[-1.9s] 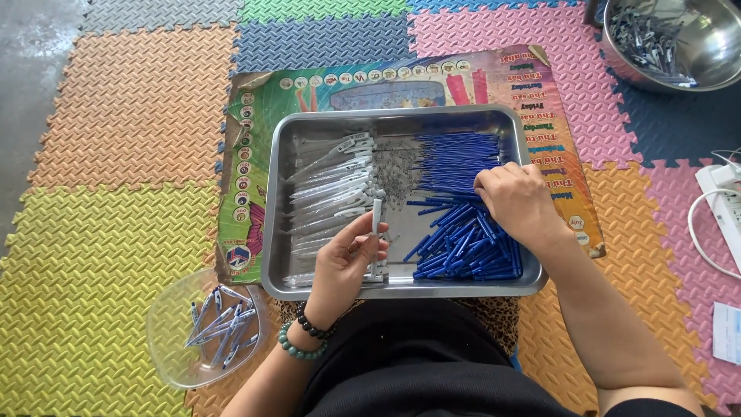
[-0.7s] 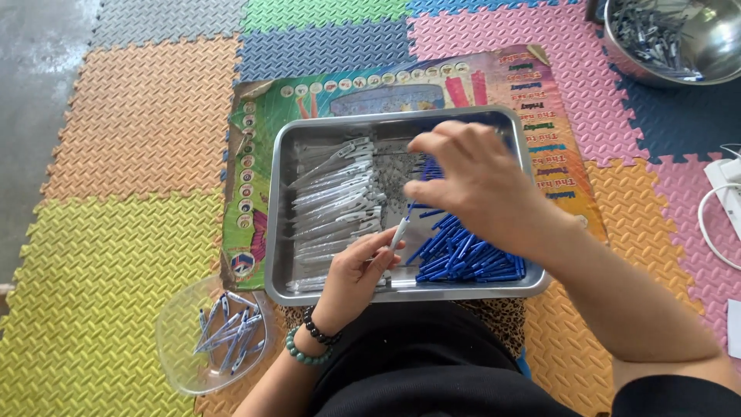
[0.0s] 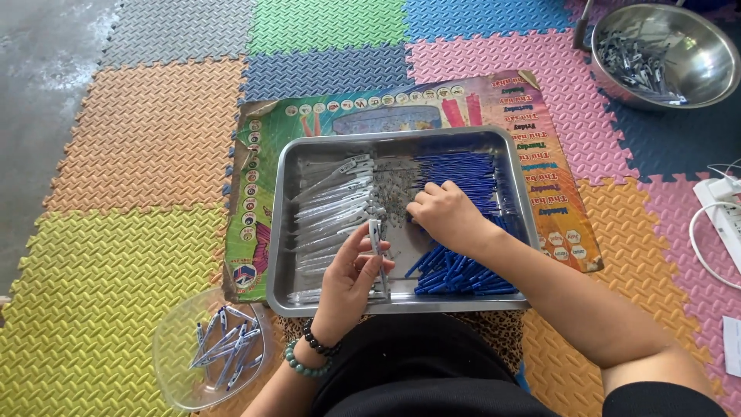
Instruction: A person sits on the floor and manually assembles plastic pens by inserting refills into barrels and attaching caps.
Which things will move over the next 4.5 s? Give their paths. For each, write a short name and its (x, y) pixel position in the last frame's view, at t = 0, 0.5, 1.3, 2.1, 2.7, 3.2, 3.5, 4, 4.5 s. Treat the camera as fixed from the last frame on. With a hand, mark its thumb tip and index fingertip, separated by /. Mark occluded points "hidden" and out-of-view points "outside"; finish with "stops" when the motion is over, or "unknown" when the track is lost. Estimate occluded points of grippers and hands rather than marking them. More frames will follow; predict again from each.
clear pen barrel with white clip: (377, 247) (376, 250) (376, 248) (393, 249) (396, 255) (394, 247) (394, 240) (409, 223) (405, 223)
blue pen plunger cap: hidden hidden hidden (416, 200) (405, 221) (403, 220) (404, 214) (424, 188) (323, 209)
left hand: (376, 259)/(369, 221) (379, 263)/(360, 217) (375, 255)/(359, 212) (395, 260)/(397, 231) (397, 267)/(399, 236) (392, 262)/(396, 240) (382, 256)/(389, 233) (391, 263)/(399, 243) (390, 262)/(397, 242)
right hand: (411, 213)/(418, 211) (414, 212)/(418, 214) (403, 213)/(399, 212) (415, 201)/(412, 180) (410, 210)/(400, 197) (407, 209)/(405, 203) (409, 206)/(409, 204) (431, 178)/(425, 181) (423, 191)/(419, 196)

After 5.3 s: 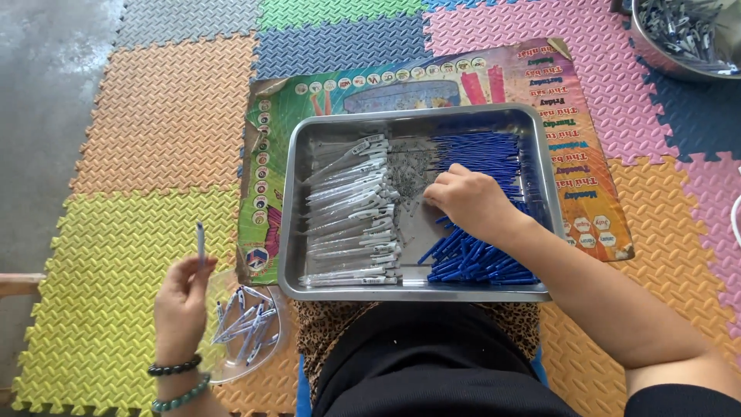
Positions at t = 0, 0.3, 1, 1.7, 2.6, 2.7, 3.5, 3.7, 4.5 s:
clear pen barrel with white clip: hidden hidden hidden (413, 248) (409, 246) (404, 243) (395, 238) stops
thin blue ink refill: hidden hidden hidden hidden hidden hidden (430, 185) (422, 202) hidden
left hand: (209, 272)/(207, 259) (213, 328)/(202, 312) (352, 211)/(358, 193) (420, 258)/(416, 230) (413, 255)/(409, 223) (408, 253)/(404, 222) (401, 247)/(393, 211) (400, 249)/(393, 212) (404, 251)/(400, 213)
right hand: (433, 199)/(433, 198) (432, 203)/(436, 201) (428, 200)/(424, 194) (423, 237)/(419, 224) (463, 188)/(460, 188) (478, 175)/(479, 171) (450, 186)/(445, 181) (446, 195)/(441, 192) (444, 177)/(445, 174)

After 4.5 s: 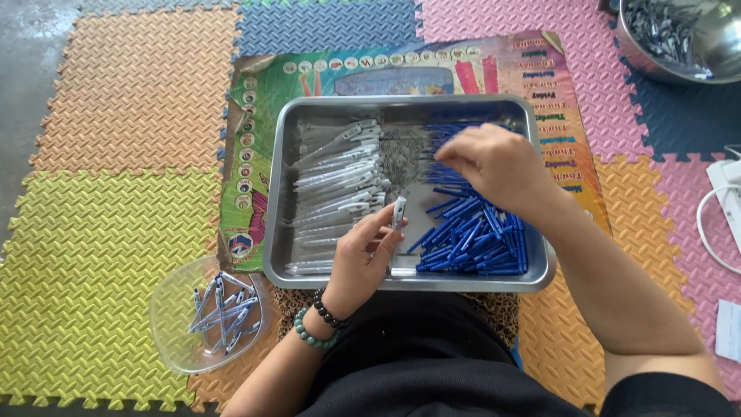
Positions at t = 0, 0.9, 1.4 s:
right hand: (443, 162)/(444, 159) (429, 196)/(422, 194) (411, 180)/(408, 168)

